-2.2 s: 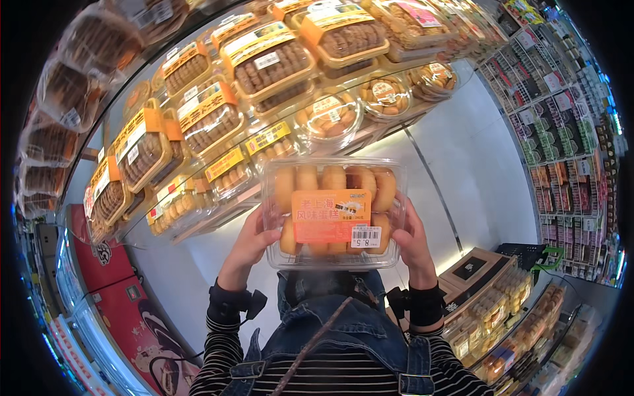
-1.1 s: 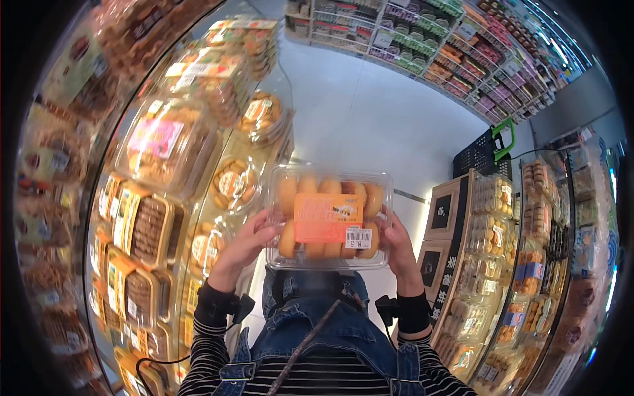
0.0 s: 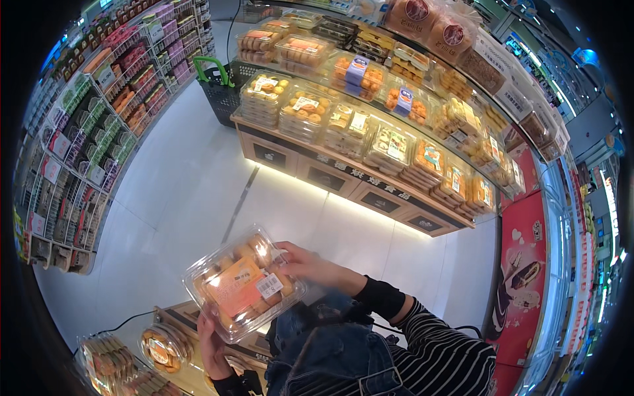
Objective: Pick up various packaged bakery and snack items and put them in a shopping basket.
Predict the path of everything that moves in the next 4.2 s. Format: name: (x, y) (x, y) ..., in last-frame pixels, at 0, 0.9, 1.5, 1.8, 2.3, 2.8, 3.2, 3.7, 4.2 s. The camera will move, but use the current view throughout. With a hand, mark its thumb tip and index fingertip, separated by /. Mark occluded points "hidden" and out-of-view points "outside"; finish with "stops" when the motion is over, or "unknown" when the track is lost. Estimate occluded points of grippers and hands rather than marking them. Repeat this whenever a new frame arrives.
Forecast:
clear box of golden cakes with orange label: (243, 284) (350, 198) (356, 170) (325, 136) (295, 110) (300, 89) (310, 68) (302, 59) (279, 42)
left hand: (209, 319)/(213, 296) (303, 210)/(299, 203) (319, 171)/(319, 164) (286, 139)/(292, 138) (258, 121)/(265, 116) (267, 93)/(273, 94) (278, 73)/(282, 75) (272, 61)/(281, 67) (250, 46)/(256, 49)
right hand: (280, 268)/(270, 246) (383, 204)/(374, 187) (390, 186)/(383, 171) (365, 147)/(358, 143) (335, 115)/(334, 115) (332, 101)/(335, 99) (341, 77)/(344, 74) (330, 67)/(337, 67) (305, 48)/(312, 55)

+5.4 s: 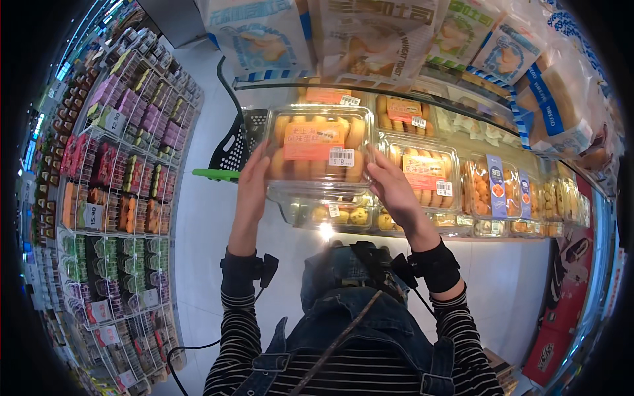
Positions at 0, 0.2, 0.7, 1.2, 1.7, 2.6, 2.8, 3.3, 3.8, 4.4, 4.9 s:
clear box of golden cakes with orange label: (420, 173) (420, 173) (420, 173) (420, 173) (420, 173) (420, 173) (420, 173) (420, 173) (444, 156) (420, 118) (410, 112)
left hand: (265, 156)/(267, 139) (262, 155)/(266, 139) (263, 154)/(268, 138) (267, 153)/(272, 140) (256, 168)/(248, 151) (393, 226)/(373, 189) (385, 214)/(363, 187) (373, 195)/(366, 179) (401, 173)/(393, 156) (390, 202)/(382, 179) unknown
right hand: (373, 162)/(367, 146) (372, 164)/(366, 150) (369, 167)/(367, 148) (378, 169)/(376, 147) (475, 165)/(457, 146) (464, 194)/(457, 175) (456, 197)/(449, 182) (449, 192)/(444, 178) (470, 166)/(472, 160) (445, 117)/(442, 121) (441, 108)/(436, 112)

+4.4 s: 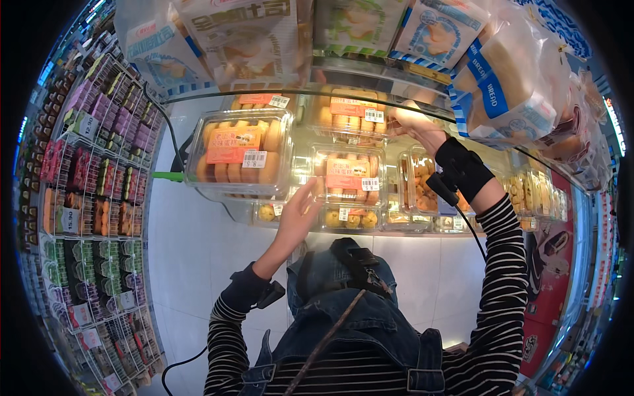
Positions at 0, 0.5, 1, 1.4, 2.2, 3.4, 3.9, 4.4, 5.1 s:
clear box of golden cakes with orange label: (239, 148) (239, 148) (239, 148) (239, 148) (239, 148) (270, 146) (348, 166) stops
right hand: (385, 110)/(383, 114) (384, 101)/(380, 106) (382, 99)/(378, 104) (383, 98)/(378, 103) (381, 104)/(388, 96) (333, 154)/(335, 131) (395, 177)/(395, 159) stops

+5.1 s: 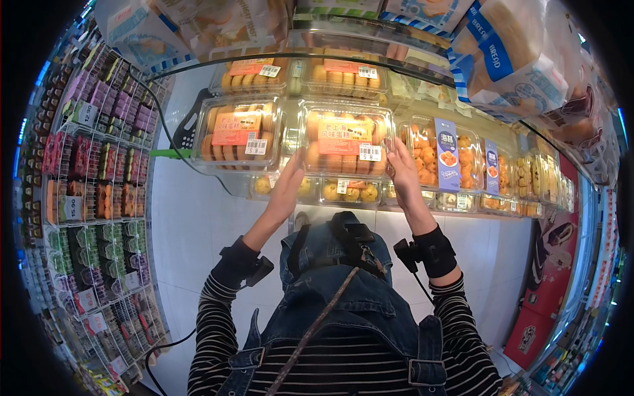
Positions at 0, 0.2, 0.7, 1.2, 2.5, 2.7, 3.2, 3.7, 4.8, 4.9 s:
left hand: (302, 168)/(300, 147) (302, 167)/(300, 146) (300, 170)/(295, 152) (296, 163)/(297, 157) (280, 193)/(282, 182) (237, 191)/(242, 181) (213, 186)/(215, 176) (211, 182)/(208, 169) (211, 159)/(219, 160) (212, 159)/(221, 157)
right hand: (391, 149)/(394, 135) (392, 150)/(395, 135) (393, 183)/(401, 164) (397, 177)/(387, 167) (410, 178)/(410, 155) (426, 165)/(419, 138) (396, 161)/(366, 136) (293, 196)/(303, 168) (294, 162)/(302, 154) (293, 164)/(302, 155)

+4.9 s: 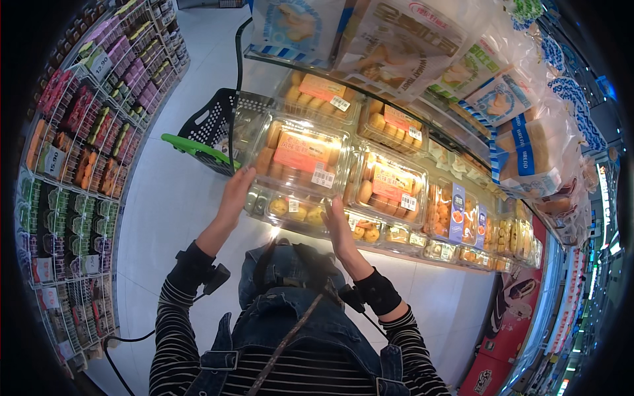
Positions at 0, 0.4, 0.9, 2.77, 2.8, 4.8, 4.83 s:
left hand: (251, 167)/(258, 168) (252, 163)/(260, 164) (238, 174)/(242, 167) (210, 312)/(212, 301) (205, 311)/(207, 300) (95, 95)/(107, 100) (96, 94)/(108, 99)
right hand: (338, 196)/(335, 188) (340, 193)/(337, 185) (359, 217)/(344, 205) (313, 296)/(300, 294) (307, 295)/(295, 293) (141, 95)/(126, 108) (141, 95)/(126, 108)

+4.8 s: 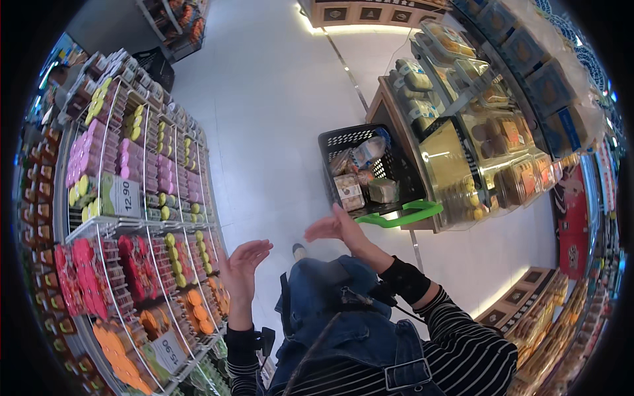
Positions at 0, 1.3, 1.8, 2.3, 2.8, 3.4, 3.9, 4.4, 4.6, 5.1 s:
clear box of small round pastries with white label: (349, 191) (349, 191) (349, 191) (349, 191) (349, 191) (349, 191) (346, 196) (355, 189) (357, 185) (376, 167)
left hand: (220, 247)/(257, 239) (330, 121)/(337, 138) (351, 124)/(350, 133) (345, 176)/(344, 176) (349, 183)/(344, 180) (341, 188)/(337, 183) (331, 190)/(332, 185) (337, 186)/(337, 184) (340, 185)/(340, 181) (356, 166)/(357, 161)
right hand: (336, 201)/(310, 229) (397, 190)/(371, 179) (367, 184)/(358, 177) (361, 190)/(355, 186) unknown

